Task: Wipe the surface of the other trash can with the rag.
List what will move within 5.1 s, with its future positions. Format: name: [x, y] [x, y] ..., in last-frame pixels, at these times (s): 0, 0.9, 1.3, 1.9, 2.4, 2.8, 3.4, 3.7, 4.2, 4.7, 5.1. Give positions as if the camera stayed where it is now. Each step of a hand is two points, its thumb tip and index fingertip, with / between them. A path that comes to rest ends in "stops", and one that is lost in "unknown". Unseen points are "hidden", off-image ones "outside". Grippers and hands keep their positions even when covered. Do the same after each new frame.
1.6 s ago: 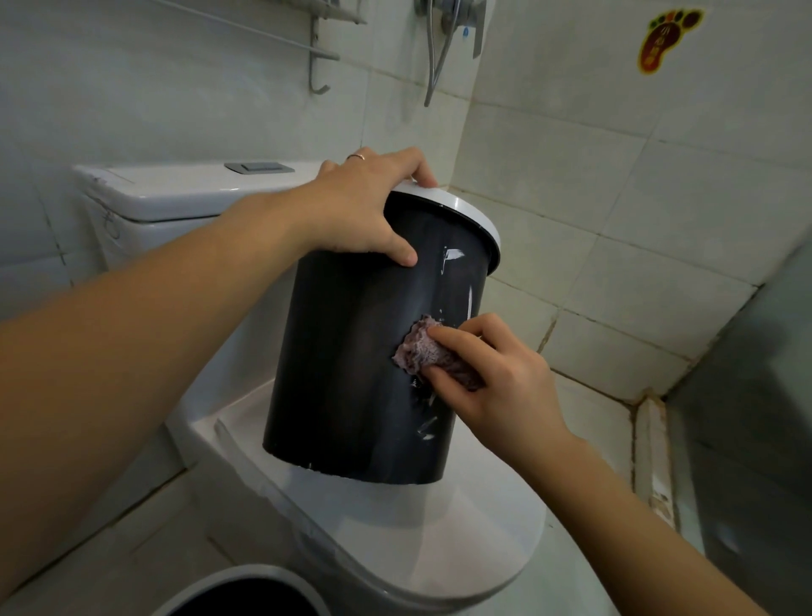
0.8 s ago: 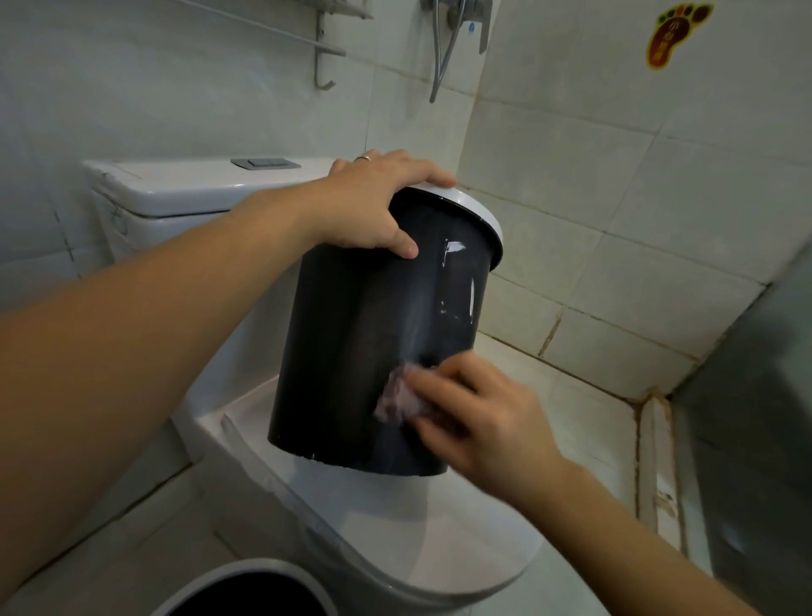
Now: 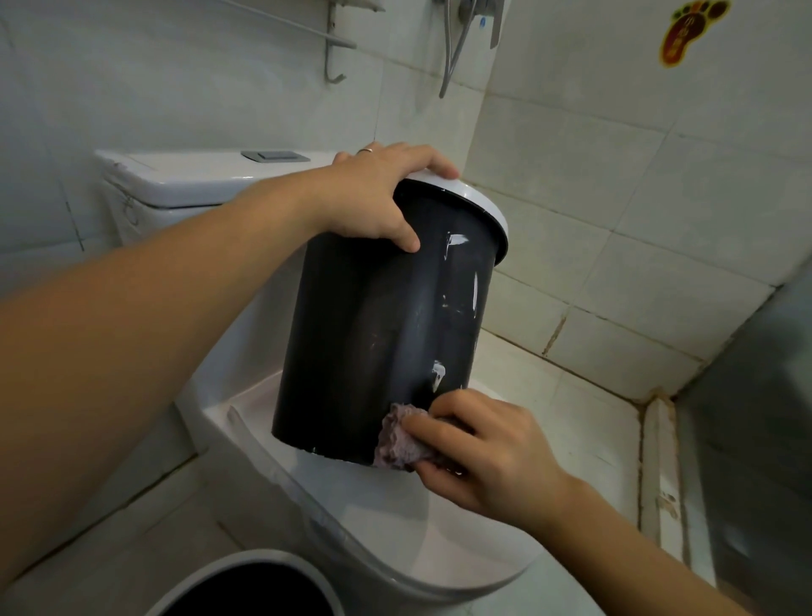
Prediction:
black trash can with white rim: [383, 323] [386, 323] [388, 328] [387, 334] [383, 337] [382, 340] [382, 343] [383, 347] [387, 347] [384, 343] [384, 340]
crumpled pinkish-purple rag: [402, 439] [414, 428] [409, 407] [420, 375] [414, 391] [432, 314] [479, 246] [454, 251] [459, 267] [453, 292] [434, 365]
left hand: [417, 242]/[457, 171] [425, 271]/[443, 175] [417, 274]/[449, 182] [417, 277]/[455, 182] [414, 275]/[454, 180] [410, 273]/[453, 182] [408, 275]/[457, 184] [417, 277]/[468, 187] [421, 278]/[470, 190] [406, 276]/[457, 188] [439, 274]/[463, 191]
right hand: [416, 440]/[411, 414] [424, 434]/[422, 398] [428, 405]/[419, 378] [438, 377]/[432, 344] [436, 389]/[425, 361] [442, 321]/[443, 286] [480, 252]/[485, 227] [462, 255]/[466, 224] [468, 275]/[468, 242] [462, 301]/[464, 268] [445, 370]/[447, 339]

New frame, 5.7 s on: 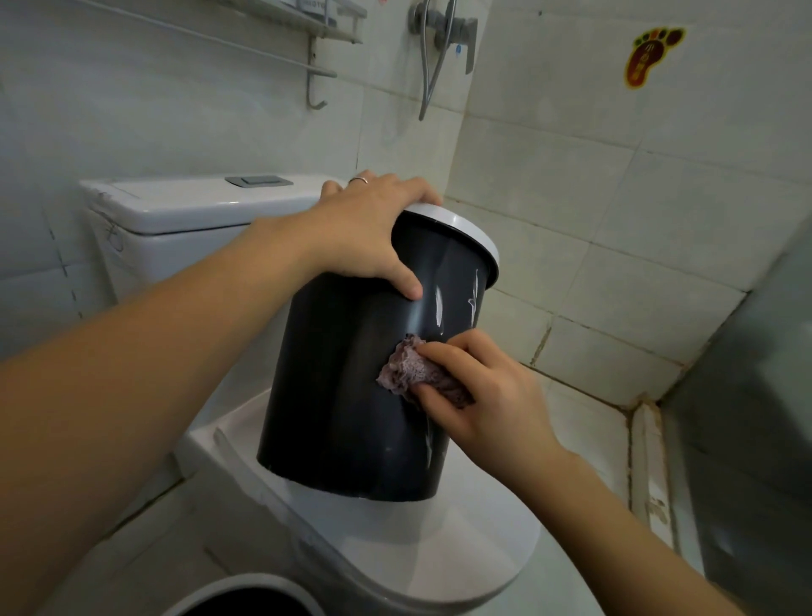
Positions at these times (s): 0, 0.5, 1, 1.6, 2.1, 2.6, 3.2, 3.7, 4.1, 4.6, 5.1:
crumpled pinkish-purple rag: [412, 368] [414, 366] [405, 405] [411, 397] [425, 357] [445, 266] [440, 327] [433, 369] [433, 387] [429, 395] [422, 391]
left hand: [426, 292]/[441, 206] [418, 287]/[443, 200] [412, 288]/[431, 201] [423, 292]/[443, 203] [416, 288]/[441, 202] [422, 294]/[452, 207] [412, 289]/[445, 202] [411, 291]/[443, 202] [416, 293]/[445, 204] [402, 283]/[428, 202] [436, 278]/[456, 204]
right hand: [420, 375]/[422, 343] [420, 373]/[422, 340] [419, 413]/[415, 382] [430, 399]/[423, 367] [438, 358]/[434, 327] [445, 273]/[453, 243] [450, 329]/[446, 298] [448, 372]/[440, 339] [446, 394]/[442, 360] [441, 398]/[441, 370] [433, 397]/[434, 365]

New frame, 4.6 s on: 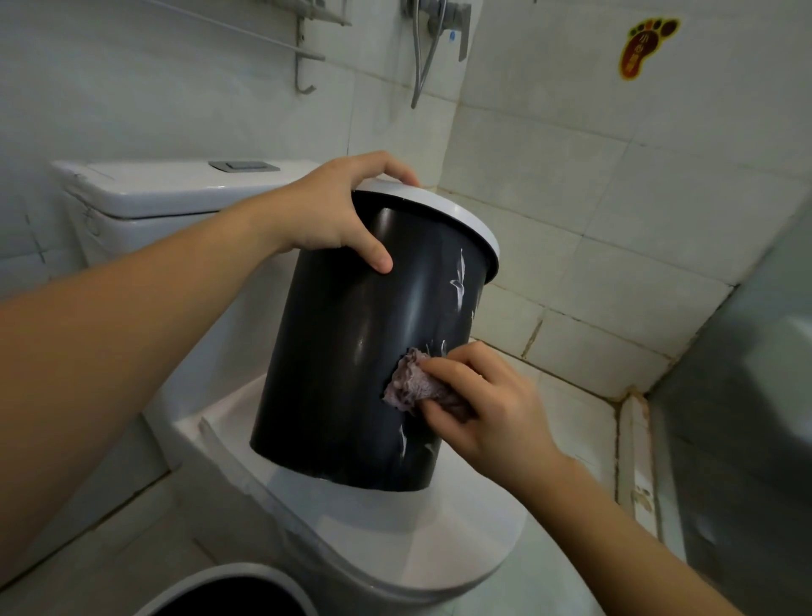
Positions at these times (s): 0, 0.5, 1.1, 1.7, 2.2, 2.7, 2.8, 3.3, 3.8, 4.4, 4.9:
crumpled pinkish-purple rag: [415, 384] [407, 380] [390, 445] [391, 446] [390, 434] [400, 378] [404, 374] [429, 305] [453, 252] [450, 273] [443, 312]
left hand: [388, 271]/[415, 188] [423, 266]/[444, 190] [393, 256]/[431, 186] [383, 255]/[418, 185] [382, 258]/[418, 185] [390, 267]/[431, 190] [393, 272]/[435, 193] [412, 278]/[450, 196] [402, 276]/[445, 193] [396, 271]/[441, 195] [394, 272]/[440, 195]
right hand: [426, 387]/[426, 359] [418, 385]/[420, 354] [404, 446]/[395, 416] [407, 442]/[397, 415] [407, 434]/[397, 405] [413, 384]/[410, 351] [418, 378]/[413, 343] [438, 310]/[439, 280] [456, 253]/[460, 228] [459, 277]/[460, 249] [456, 315]/[454, 289]

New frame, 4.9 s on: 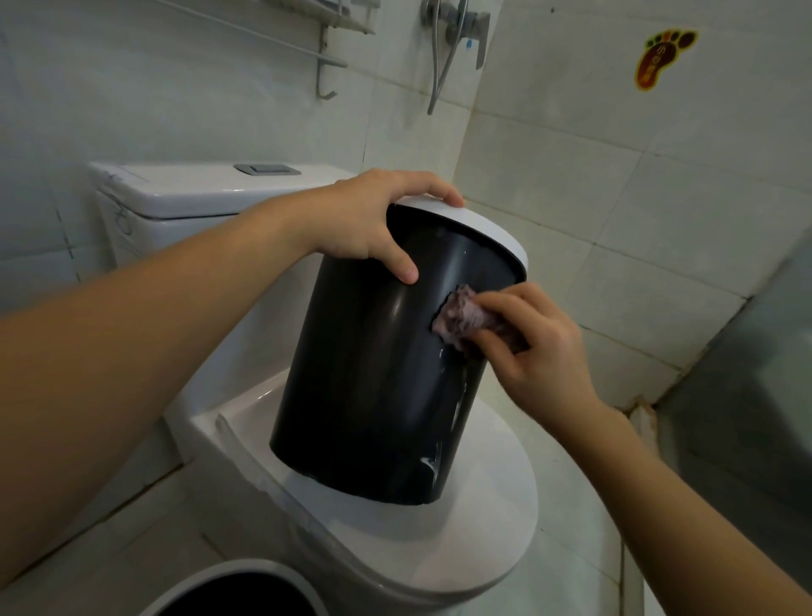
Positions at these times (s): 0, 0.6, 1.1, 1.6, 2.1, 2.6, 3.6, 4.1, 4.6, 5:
black trash can with white rim: [390, 351] [391, 350] [388, 348] [386, 349] [388, 351] [419, 347] [405, 349] stops
crumpled pinkish-purple rag: [463, 319] [464, 314] [455, 313] [467, 261] [456, 333] [466, 341] [450, 333] [449, 370] [429, 424] [410, 457]
left hand: [417, 278]/[464, 204] [418, 280]/[466, 204] [413, 276]/[458, 202] [414, 279]/[462, 203] [418, 268]/[461, 202] [454, 289]/[485, 209] [440, 293]/[472, 213] [422, 283]/[454, 210] [421, 280]/[451, 210] [416, 280]/[446, 207]
right hand: [477, 322]/[474, 296] [471, 320]/[474, 293] [461, 319]/[469, 292] [471, 266]/[476, 242] [463, 337]/[468, 312] [473, 348]/[478, 320] [456, 339]/[461, 307] [459, 376]/[457, 345] [445, 427]/[437, 394] [424, 462]/[415, 430]

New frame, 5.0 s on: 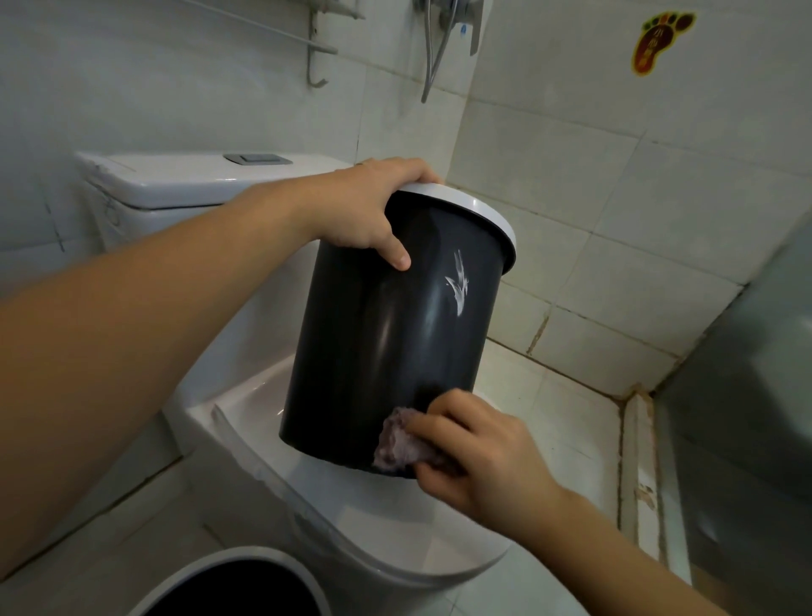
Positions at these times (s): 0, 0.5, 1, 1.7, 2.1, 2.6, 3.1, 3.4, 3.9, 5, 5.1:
crumpled pinkish-purple rag: [402, 442] [392, 449] [388, 449] [432, 408] [437, 402] [461, 289] [467, 257] [477, 250] [469, 312] [435, 318] [438, 310]
left hand: [407, 267]/[437, 193] [409, 266]/[437, 193] [405, 264]/[431, 191] [404, 262]/[428, 192] [404, 263]/[432, 192] [413, 273]/[445, 195] [417, 275]/[451, 197] [415, 278]/[453, 200] [411, 275]/[447, 201] [406, 272]/[465, 194] [405, 273]/[462, 194]
right hand: [416, 447]/[407, 416] [409, 454]/[403, 428] [404, 452]/[399, 429] [438, 416]/[442, 390] [444, 411]/[446, 390] [466, 297]/[470, 272] [466, 262]/[478, 241] [480, 251]/[489, 230] [477, 313]/[477, 291] [441, 323]/[443, 294] [447, 311]/[447, 285]

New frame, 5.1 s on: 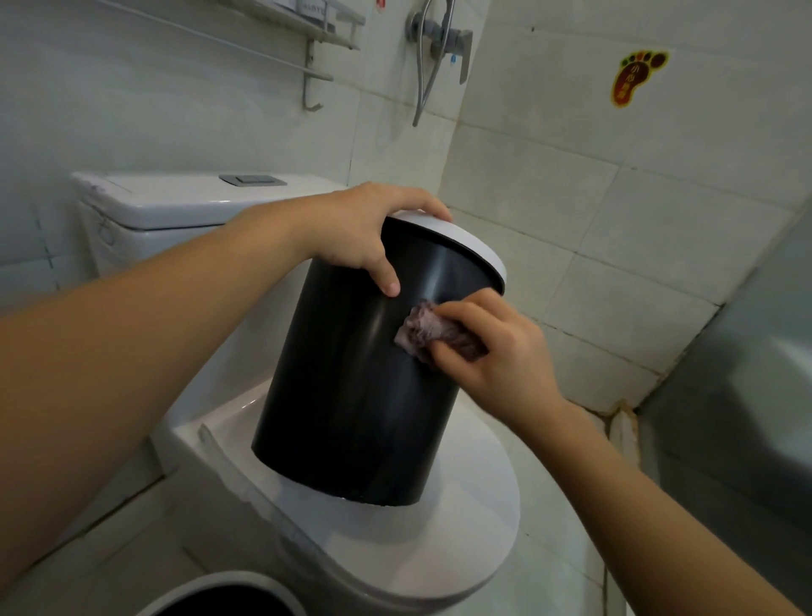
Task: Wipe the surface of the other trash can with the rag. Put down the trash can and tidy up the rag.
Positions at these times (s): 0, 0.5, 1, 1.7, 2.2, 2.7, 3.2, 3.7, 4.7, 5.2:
black trash can with white rim: [372, 358] [366, 357] [363, 354] [363, 351] [359, 355] [326, 412] [0, 581] outside [23, 591] [26, 581]
crumpled pinkish-purple rag: [428, 333] [416, 336] [402, 366] [410, 362] [379, 508] [407, 455] [249, 489] [111, 542] [145, 558] [152, 558]
left hand: [396, 296]/[451, 222] [388, 293]/[440, 217] [380, 290]/[427, 213] [380, 289]/[428, 212] [371, 293]/[417, 212] [325, 295]/[318, 270] [22, 378]/outside outside outside outside
right hand: [437, 334]/[436, 308] [425, 335]/[426, 309] [409, 368]/[410, 343] [413, 364]/[420, 340] [386, 509]/[383, 479] [407, 455]/[418, 430] [240, 485]/[272, 451] [100, 530]/[138, 521] [149, 541]/[160, 543] [153, 543]/[165, 545]

